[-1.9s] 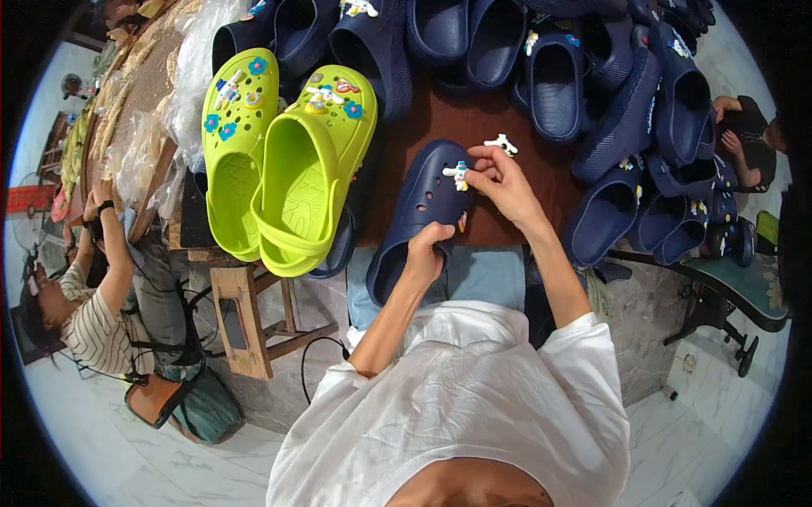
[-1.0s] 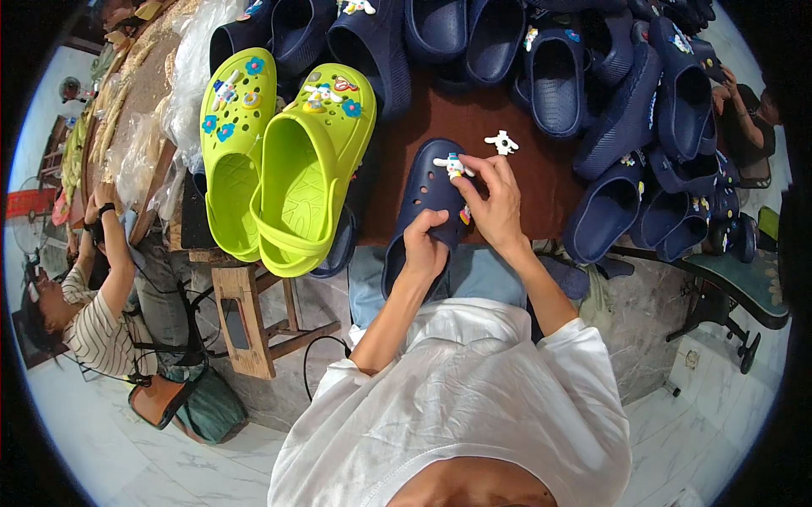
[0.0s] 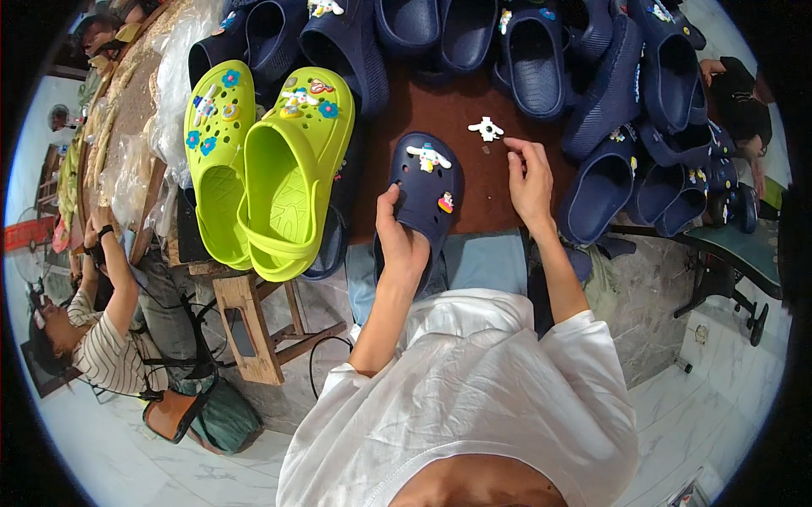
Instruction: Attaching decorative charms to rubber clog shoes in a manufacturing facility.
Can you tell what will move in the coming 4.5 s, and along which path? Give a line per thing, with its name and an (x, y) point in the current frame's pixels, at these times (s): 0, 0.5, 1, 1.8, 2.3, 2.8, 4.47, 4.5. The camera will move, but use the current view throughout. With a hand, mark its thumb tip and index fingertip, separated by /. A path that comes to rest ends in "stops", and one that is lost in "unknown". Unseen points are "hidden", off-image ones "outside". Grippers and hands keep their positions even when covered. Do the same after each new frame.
white long-eared charm with light blue hat: (429, 157) (430, 159) (442, 157) (468, 157) (469, 164) (473, 169) (439, 153) (439, 153)
white long-eared charm with dark blue hat: (486, 128) (486, 128) (486, 150) (436, 185) (435, 184) (432, 183) (409, 178) (409, 178)
left hand: (391, 186)/(413, 174) (382, 197)/(408, 182) (393, 196)/(414, 184) (428, 197)/(438, 187) (430, 195)/(437, 187) (436, 192)/(436, 184) (400, 180)/(416, 172) (399, 179)/(416, 172)
right hand: (511, 154)/(508, 142) (486, 142)/(493, 124) (497, 151)/(491, 147) (447, 192)/(451, 187) (443, 194)/(454, 194) (448, 201)/(452, 194) (458, 204)/(479, 171) (457, 204)/(480, 171)

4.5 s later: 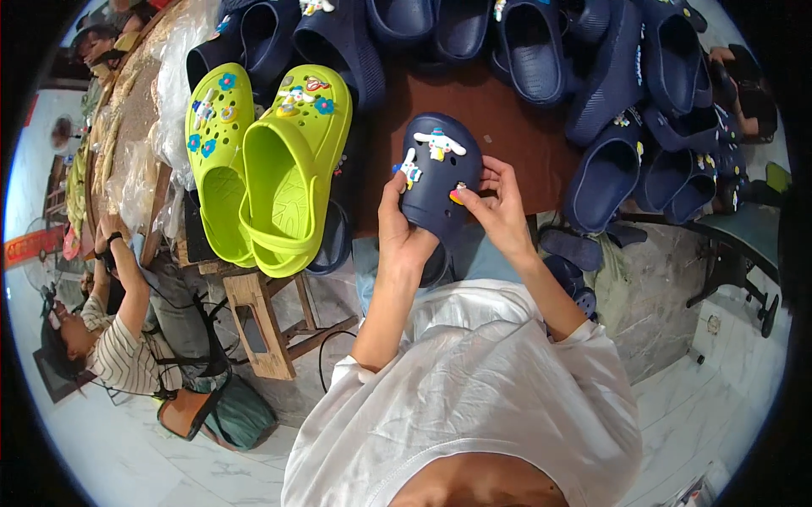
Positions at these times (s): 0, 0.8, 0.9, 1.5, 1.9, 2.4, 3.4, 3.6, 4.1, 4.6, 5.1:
navy clog with white character charms: (439, 188) (453, 195) (453, 196) (440, 192) (446, 192) (454, 191) (395, 202) (395, 203) (387, 196) (388, 195) (409, 205)
white long-eared charm with light blue hat: (439, 143) (429, 130) (430, 130) (418, 127) (423, 129) (426, 132) (395, 137) stops
white long-eared charm with dark blue hat: (409, 169) (399, 150) (400, 148) (389, 145) (394, 147) (396, 151) (374, 164) (374, 163) (372, 164) stops
plain navy clog: hidden (591, 305) (591, 305) (552, 289) (553, 289) (595, 286) (497, 176) (475, 168) (473, 168) (474, 163) (456, 144)
left hand: (399, 171)/(417, 163) (393, 157)/(405, 150) (395, 160)/(405, 154) (390, 174)/(390, 173) (399, 176)/(393, 184) (425, 193)/(414, 173) (417, 195)/(399, 175) (421, 197)/(399, 174) (426, 203)/(402, 178) (421, 207)/(398, 181) (406, 219)/(392, 192)
right hand: (459, 193)/(482, 160) (481, 281)/(481, 273) (510, 278)/(510, 272) (530, 322)/(548, 318) (535, 325)/(547, 322) (560, 311)/(568, 316) (512, 260)/(527, 255) (496, 256)/(512, 239) (500, 213)/(511, 189) (509, 209)/(516, 184) (482, 201)/(489, 175)

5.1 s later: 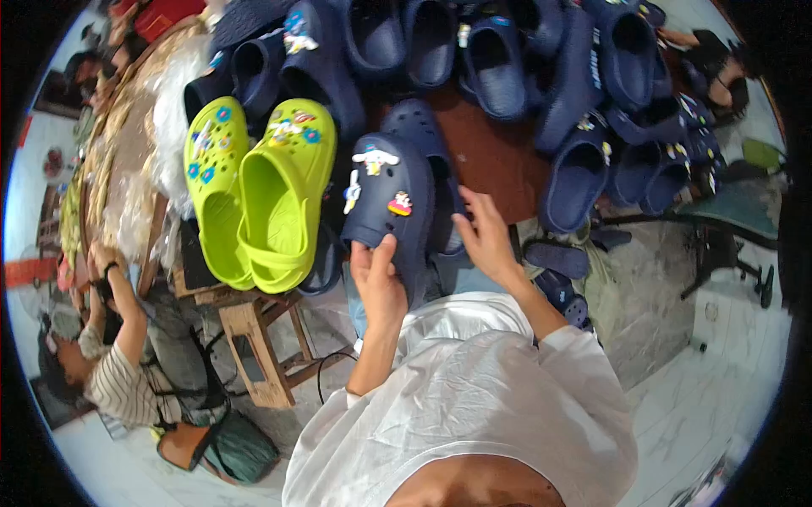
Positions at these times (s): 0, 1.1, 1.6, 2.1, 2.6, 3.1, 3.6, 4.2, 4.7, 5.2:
navy clog with white character charms: (388, 213) (500, 139) (573, 5) outside (542, 1) stops
white long-eared charm with light blue hat: (374, 158) (479, 66) outside hidden hidden hidden hidden hidden hidden hidden
white long-eared charm with dark blue hat: (351, 191) (449, 104) hidden hidden hidden hidden hidden hidden hidden hidden
plain navy clog: (431, 165) (402, 183) stops
lime green clog with heel strap back: (287, 193) (287, 193) (287, 193) (287, 193) (287, 193) (284, 195) (286, 193) (287, 197) (295, 197) (312, 191)
lime green clog with blue flowers: (217, 189) (217, 189) (217, 189) (217, 189) (217, 189) (217, 189) (213, 201) (217, 200) (223, 197) (248, 195)
navy strapped clog with colorful charms: (324, 257) (324, 257) (324, 257) (324, 257) (324, 257) (335, 228) (338, 218) (362, 216) (401, 215) (402, 216)
left hand: (390, 237)/(376, 213) (488, 235)/(468, 184) (397, 247)/(397, 229) (401, 243)/(400, 227) (356, 256)/(351, 240) (325, 272)/(294, 260) (319, 253)/(275, 246) (319, 252)/(282, 250) (329, 253)/(297, 248) (345, 255)/(311, 238)
right hand: (461, 216)/(465, 192) (487, 249)/(502, 208) (551, 34)/(556, 48) (537, 26)/(541, 33) (463, 175)/(458, 165) (341, 255)/(353, 203) (343, 238)/(347, 183) (394, 221)/(390, 184) (444, 221)/(442, 188) (445, 228)/(444, 195)

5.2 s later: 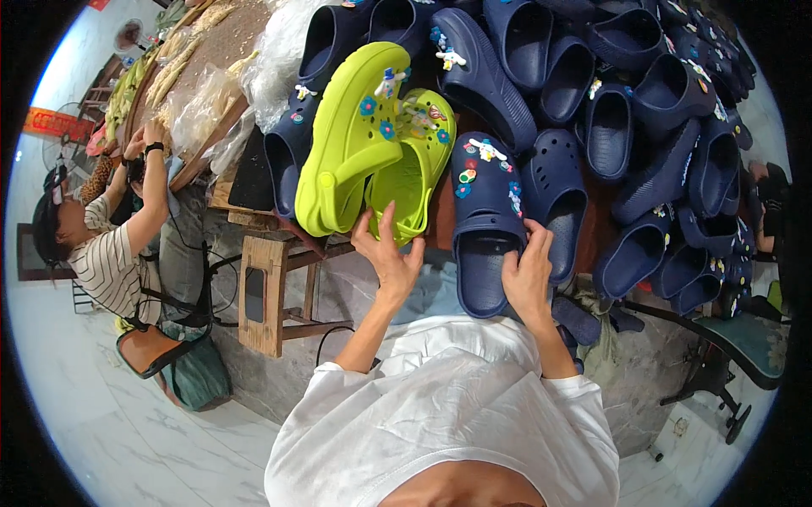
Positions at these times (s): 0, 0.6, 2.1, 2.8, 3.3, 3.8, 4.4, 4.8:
plain navy clog: (556, 196) (556, 196) (611, 255) (661, 253) (684, 293) (582, 364) hidden hidden
lime green clog with blue flowers: (351, 137) (350, 160) stops
left hand: (414, 235)/(393, 205) (390, 231)/(378, 206) (453, 222)/(479, 194) (461, 219)/(478, 194) (458, 217)/(477, 192) (467, 213)/(483, 192) (443, 233)/(446, 202) (391, 229)/(391, 202)
right hand: (517, 251)/(530, 221) (511, 258)/(526, 230) (605, 252)/(611, 229) (667, 264)/(683, 250) (681, 306)/(694, 296) (604, 393)/(609, 391) (579, 332)/(582, 326) (528, 216)/(530, 201)

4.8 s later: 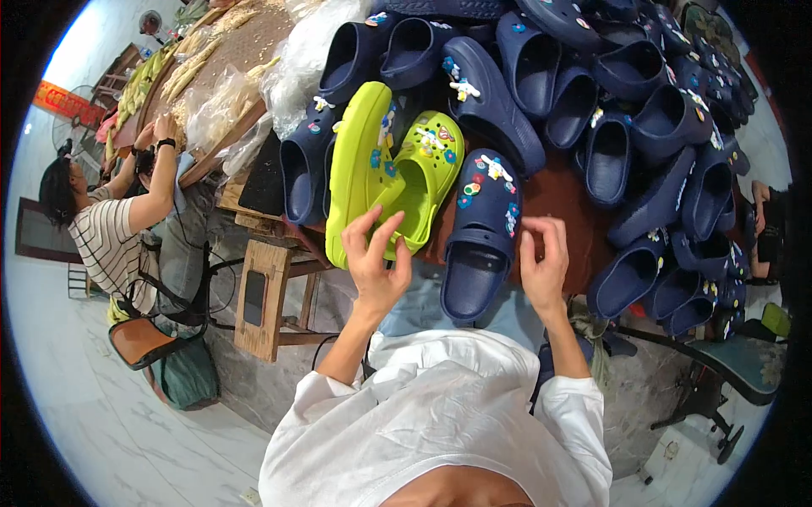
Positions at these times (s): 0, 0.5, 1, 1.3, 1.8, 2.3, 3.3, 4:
navy clog with flower and character charms: (492, 105) (493, 104) (507, 122) (550, 190) (555, 249) (553, 250) (549, 265) (547, 263)
blue flower charm: hidden hidden hidden (531, 131) (569, 192) (531, 175) stops
left hand: (397, 241)/(399, 215) (460, 265)/(460, 230) (455, 249)/(471, 208) (455, 245)/(472, 209) (447, 239)/(468, 203) (508, 241)/(526, 217) (581, 218)/(578, 198) (560, 203)/(559, 191)
right hand: (526, 236)/(529, 222) (520, 163)/(547, 143) (551, 180)/(572, 162) (585, 259)/(593, 249) (557, 310)/(559, 305) (578, 282)/(585, 268) (582, 210)/(584, 202) (572, 204)/(580, 187)

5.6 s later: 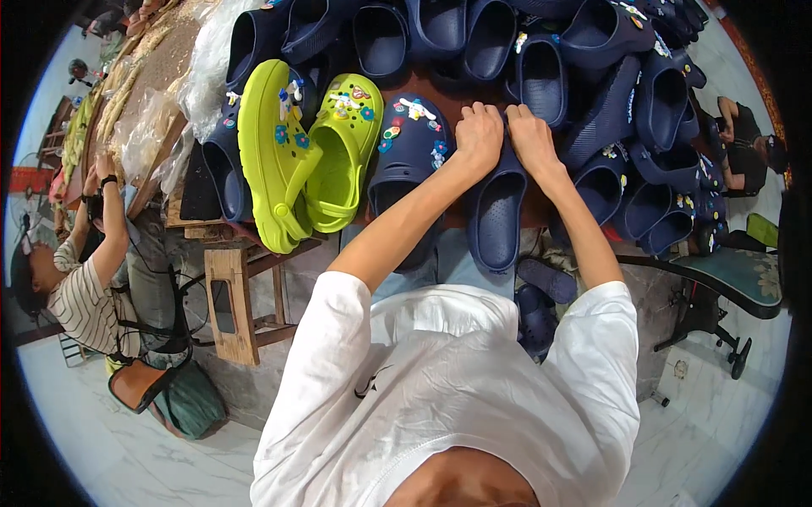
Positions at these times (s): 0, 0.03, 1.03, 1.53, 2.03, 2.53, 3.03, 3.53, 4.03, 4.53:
navy clog with flower and character charms: (497, 203) (498, 203) (496, 201) (499, 204) (498, 204) (488, 204) (479, 204) stops
left hand: (488, 130)/(486, 117) (488, 131)/(485, 118) (476, 154)/(462, 143) (478, 149)/(463, 131) (478, 159)/(464, 139) (476, 159)/(467, 150) stops
right hand: (512, 123)/(513, 120) (514, 123)/(514, 119) (484, 141)/(474, 122) (479, 142)/(481, 131) (477, 139)/(484, 131) (485, 135)/(484, 128) (483, 150)/(484, 134) (479, 136)/(487, 132) (486, 132)/(487, 127) (484, 140)/(484, 130)

